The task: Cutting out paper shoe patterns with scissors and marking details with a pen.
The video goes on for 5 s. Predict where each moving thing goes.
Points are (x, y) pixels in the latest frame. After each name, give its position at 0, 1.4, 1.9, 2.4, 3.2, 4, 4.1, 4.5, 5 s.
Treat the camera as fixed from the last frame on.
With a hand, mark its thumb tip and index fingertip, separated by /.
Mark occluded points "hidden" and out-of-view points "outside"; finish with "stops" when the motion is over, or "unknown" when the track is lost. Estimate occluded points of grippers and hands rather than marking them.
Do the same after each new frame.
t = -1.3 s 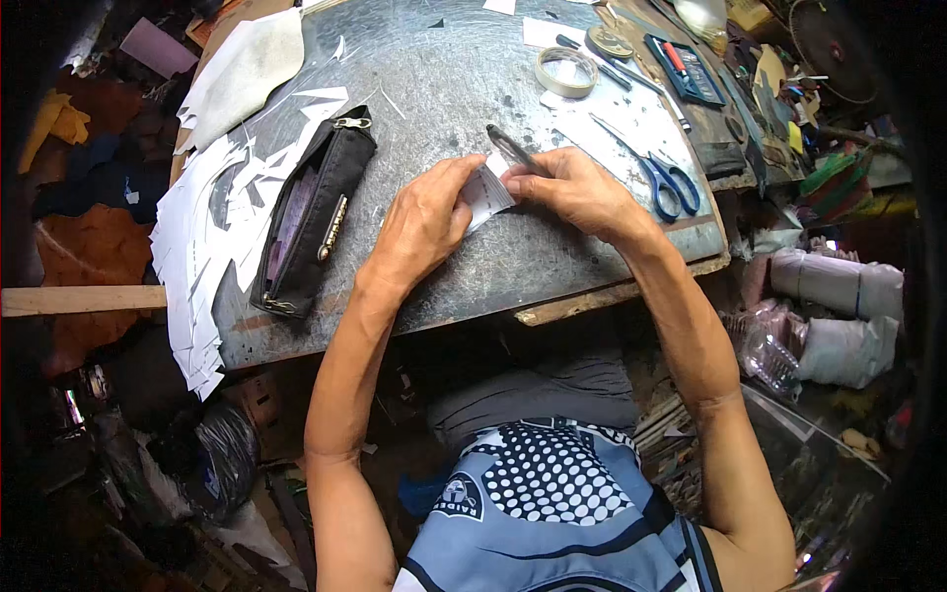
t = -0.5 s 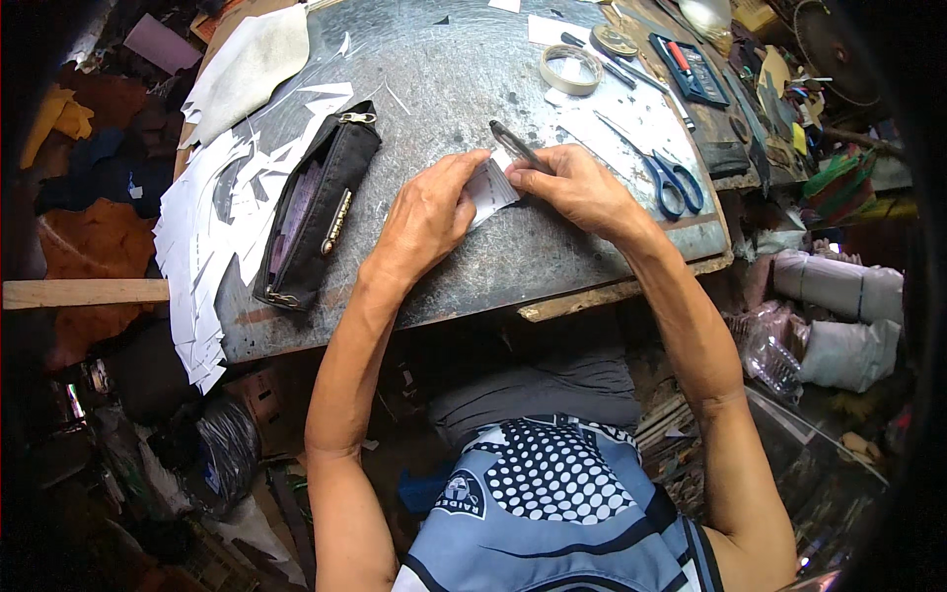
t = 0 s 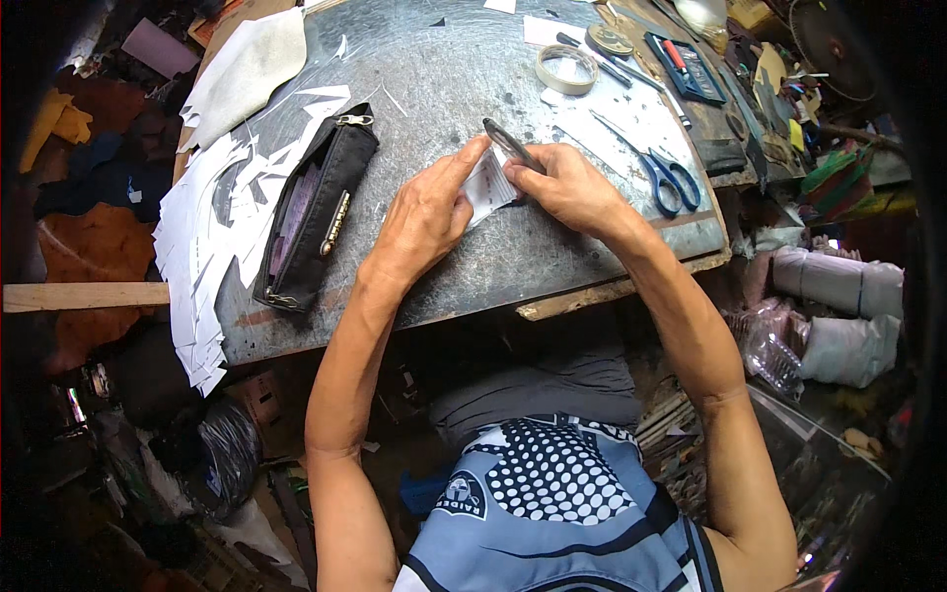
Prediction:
black pen: (513, 147) (574, 166) (545, 181) (542, 179) (545, 179) (574, 188) (565, 188) (545, 184) (539, 175)
left hand: (459, 196)/(480, 137) (459, 210)/(467, 187) (457, 207)/(466, 188) (453, 213)/(464, 189) (453, 211)/(464, 189) (457, 197)/(471, 168) (458, 196)/(472, 163) (458, 196)/(473, 160) (458, 194)/(478, 140)
right hand: (506, 169)/(515, 186) (531, 142)/(517, 154) (501, 181)/(497, 177) (500, 179)/(496, 177) (504, 174)/(502, 174) (537, 175)/(527, 154) (528, 178)/(519, 156) (511, 178)/(504, 157) (507, 175)/(496, 158)

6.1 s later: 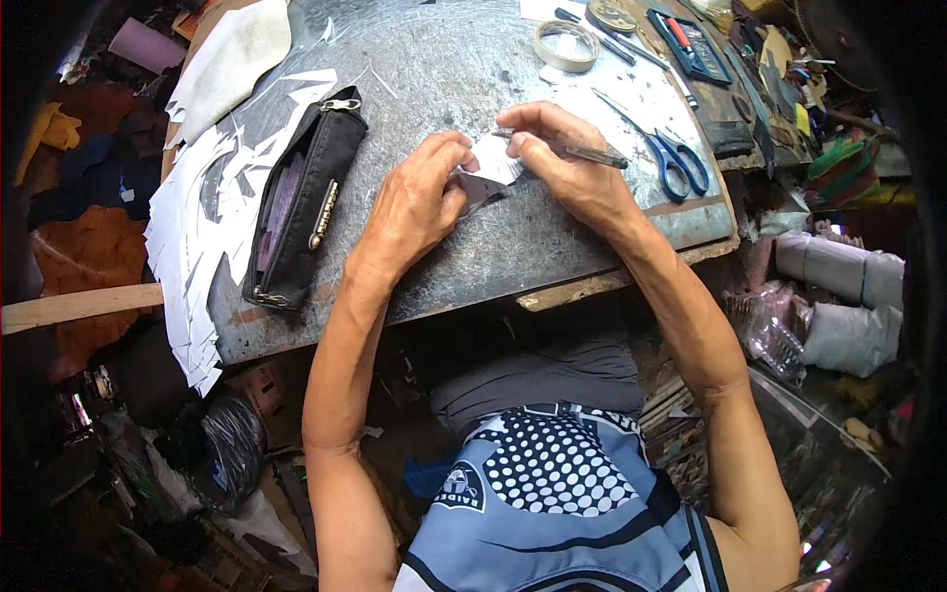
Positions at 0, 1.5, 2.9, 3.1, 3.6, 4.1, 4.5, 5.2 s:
black pen: (564, 148) (548, 151) (545, 173) (546, 171) (541, 173) (528, 167) (525, 169) (572, 151)
left hand: (454, 183)/(468, 161) (454, 189)/(463, 166) (450, 180)/(470, 147) (450, 179)/(469, 146) (452, 179)/(469, 144) (451, 179)/(466, 139) (452, 180)/(470, 140) (453, 185)/(459, 172)
right hand: (519, 138)/(504, 132) (502, 152)/(502, 154) (505, 165)/(498, 143) (505, 163)/(498, 144) (502, 161)/(492, 143) (501, 155)/(494, 134) (500, 157)/(494, 133) (522, 130)/(508, 112)

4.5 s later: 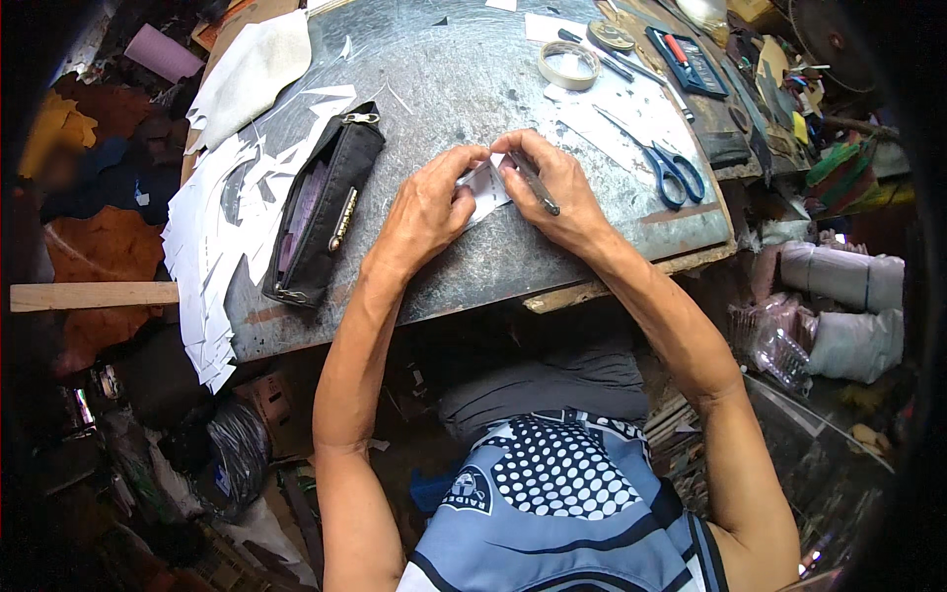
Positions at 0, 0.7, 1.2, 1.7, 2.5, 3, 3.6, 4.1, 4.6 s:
stack of white paper patterns: (487, 188) (494, 185) (484, 187) (499, 155) (465, 134) (479, 132) (455, 143) (439, 173) (439, 176)
black pen: (531, 181) (574, 163) (610, 171) (574, 168) (507, 182) (507, 170) (551, 180) (543, 203) (564, 217)
left hand: (463, 191)/(480, 154) (464, 196)/(470, 183) (457, 187)/(476, 159) (468, 181)/(412, 101) (467, 137)/(469, 122) (485, 158)/(489, 140) (460, 147)/(461, 123) (440, 153)/(437, 120) (413, 141)/(421, 108)
right hand: (508, 169)/(502, 147) (528, 144)/(515, 127) (566, 137)/(549, 124) (522, 173)/(503, 173) (504, 194)/(505, 147) (512, 190)/(512, 146) (511, 190)/(501, 184) (499, 217)/(499, 222) (515, 245)/(497, 228)

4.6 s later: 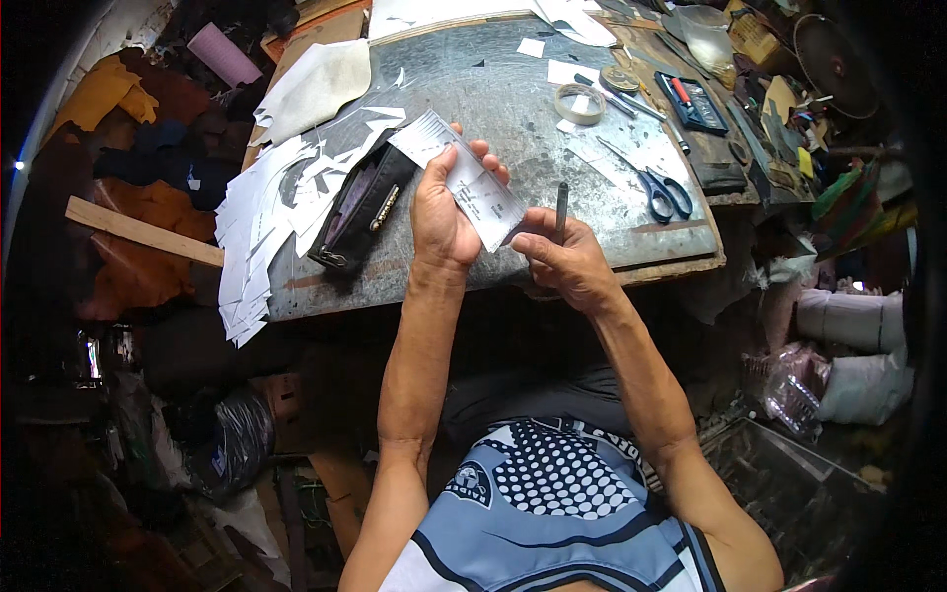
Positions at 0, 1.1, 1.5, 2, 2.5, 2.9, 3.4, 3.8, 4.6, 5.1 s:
stack of white paper patterns: (465, 181) (495, 203) (504, 196) (508, 192) (509, 223) (503, 229) (519, 216) stops
black pen: (561, 218) (578, 240) (580, 243) (582, 242) (574, 168) (538, 181) (578, 192) (615, 204) (591, 221) (589, 218)
left hand: (446, 150)/(455, 128) (492, 168)/(501, 142) (493, 192)/(505, 178) (507, 210)/(473, 172) (488, 233)/(488, 180) (480, 229)/(490, 180) (511, 236)/(510, 217) (525, 239)/(509, 210) stops
right hand: (518, 236)/(507, 225) (535, 243)/(533, 255) (537, 244)/(532, 250) (539, 240)/(532, 244) (537, 198)/(539, 181) (528, 206)/(527, 174) (576, 161)/(564, 161) (587, 185)/(576, 193) (561, 210)/(556, 213) (556, 209)/(550, 212)

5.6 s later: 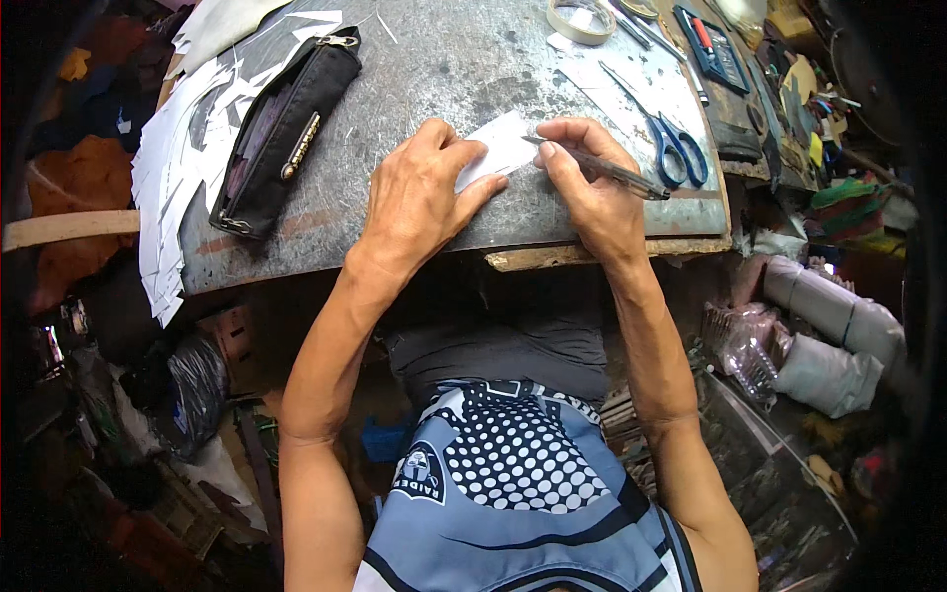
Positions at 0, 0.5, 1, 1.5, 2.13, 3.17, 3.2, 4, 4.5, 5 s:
black pen: (599, 166) (583, 159) (564, 148) (559, 148) (563, 148) (559, 151) (558, 151) (561, 152) (591, 157) (580, 153)
left hand: (496, 181)/(477, 150) (485, 174)/(481, 149) (476, 171)/(474, 140) (473, 170)/(474, 139) (472, 171)/(473, 140) (463, 162)/(474, 137) (464, 163)/(474, 137) (468, 165)/(472, 140) (499, 184)/(471, 133) (500, 185)/(470, 129)
right hand: (545, 147)/(542, 134) (526, 154)/(524, 152) (503, 148)/(507, 149) (500, 147)/(504, 149) (502, 145)/(505, 148) (503, 146)/(505, 147) (502, 145)/(505, 146) (505, 144)/(505, 146) (541, 144)/(541, 140) (527, 148)/(529, 147)

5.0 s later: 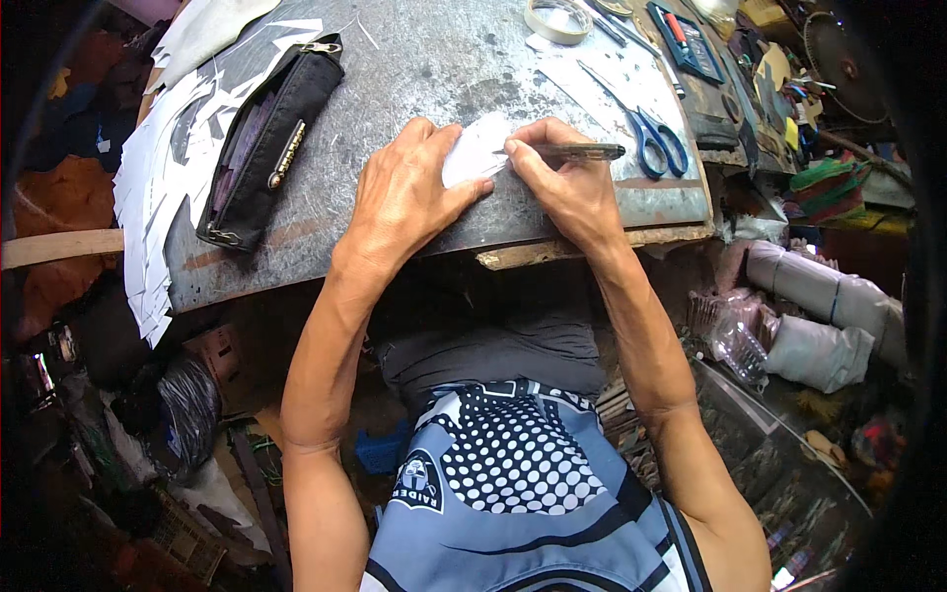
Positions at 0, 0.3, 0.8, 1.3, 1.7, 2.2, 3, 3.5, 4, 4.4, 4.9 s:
black pen: (562, 151) (561, 149) (539, 148) (541, 151) (536, 151) (544, 151) (581, 142) (570, 149) stops
left hand: (485, 186)/(453, 133) (487, 184)/(454, 132) (457, 164)/(451, 128) (457, 167)/(452, 135) (455, 166)/(452, 136) (456, 165)/(452, 138) (465, 173)/(450, 132) (466, 171)/(449, 133) (474, 177)/(450, 129) (456, 167)/(449, 126) (470, 175)/(451, 128)
right hand: (511, 148)/(512, 147) (507, 144)/(505, 143) (486, 151)/(485, 148) (486, 152)/(486, 151) (485, 151)/(486, 152) (490, 150)/(491, 149) (532, 130)/(527, 126) (521, 146)/(517, 148) (519, 144)/(515, 146) (521, 145)/(516, 148) (516, 142)/(509, 145)

